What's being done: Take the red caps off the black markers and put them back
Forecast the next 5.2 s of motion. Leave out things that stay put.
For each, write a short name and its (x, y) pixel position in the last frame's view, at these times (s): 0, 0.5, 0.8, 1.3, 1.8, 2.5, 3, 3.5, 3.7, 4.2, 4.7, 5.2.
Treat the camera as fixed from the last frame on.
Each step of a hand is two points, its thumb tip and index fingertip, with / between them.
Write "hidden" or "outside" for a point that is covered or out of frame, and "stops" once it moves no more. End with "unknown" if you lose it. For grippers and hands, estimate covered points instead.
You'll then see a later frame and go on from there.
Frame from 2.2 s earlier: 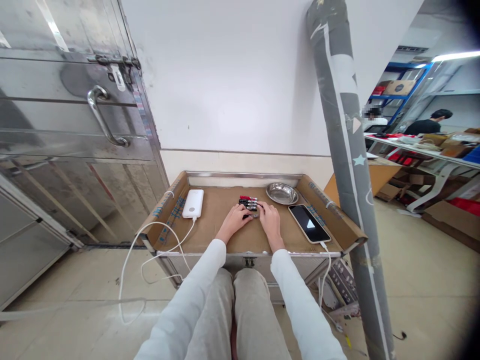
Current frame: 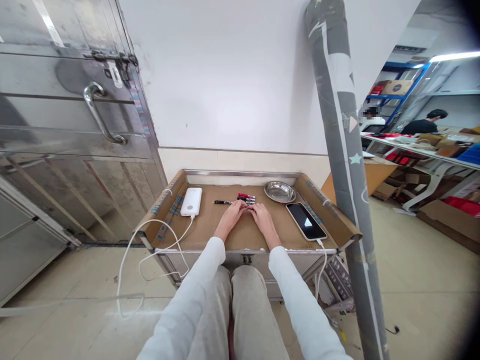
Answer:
black marker: (245, 207) (243, 208) (245, 206) (224, 204) stops
black marker: (247, 202) (247, 202) (247, 202) (247, 202) (247, 202) (247, 202) (246, 202) (244, 208) (244, 207) (233, 205) (225, 205) (222, 205)
left hand: (243, 208)/(247, 206) (246, 211)/(247, 209) (246, 209)/(247, 206) (226, 205)/(228, 204) (228, 205)/(231, 202) (245, 208)/(246, 208) (242, 205)/(247, 201) (246, 209)/(245, 209) (245, 209)/(245, 208) (236, 207)/(237, 207) (227, 206)/(230, 206) (240, 206)/(244, 204)
right hand: (250, 209)/(247, 208) (260, 205)/(258, 205) (255, 207)/(252, 204) (255, 209)/(250, 201) (255, 208)/(253, 206) (253, 208)/(252, 208) (252, 207)/(249, 208) (259, 206)/(257, 206) (257, 208)/(255, 207) (253, 210)/(247, 201) (249, 206)/(243, 201) (253, 205)/(251, 202)

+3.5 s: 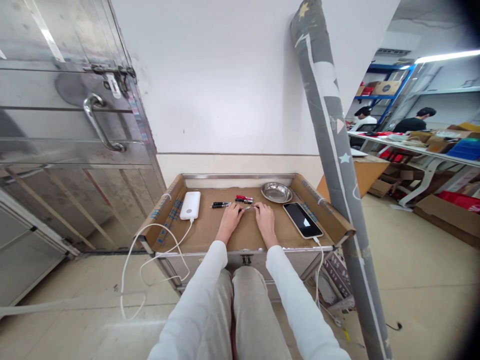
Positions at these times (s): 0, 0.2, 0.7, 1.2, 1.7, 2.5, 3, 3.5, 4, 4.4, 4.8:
black marker: (241, 210) (242, 209) (231, 207) (223, 207) stops
black marker: (245, 201) (245, 201) (245, 201) (245, 201) (243, 201) (244, 202) (244, 209) (242, 207) (223, 207) (221, 211) (221, 211)
left hand: (244, 211)/(243, 210) (243, 211)/(243, 210) (234, 209)/(235, 209) (225, 208)/(228, 208) (238, 208)/(242, 206) (243, 206)/(246, 205) (249, 210)/(248, 208) (245, 208)/(244, 207) (226, 210)/(225, 208) (233, 210)/(235, 207) (240, 205)/(243, 203)
right hand: (256, 207)/(254, 207) (254, 209)/(253, 208) (250, 211)/(244, 202) (247, 208)/(241, 203) (251, 206)/(249, 204) (249, 206)/(246, 207) (258, 205)/(256, 205) (251, 209)/(248, 203) (246, 208)/(242, 200) (246, 204)/(242, 201) (251, 203)/(250, 202)

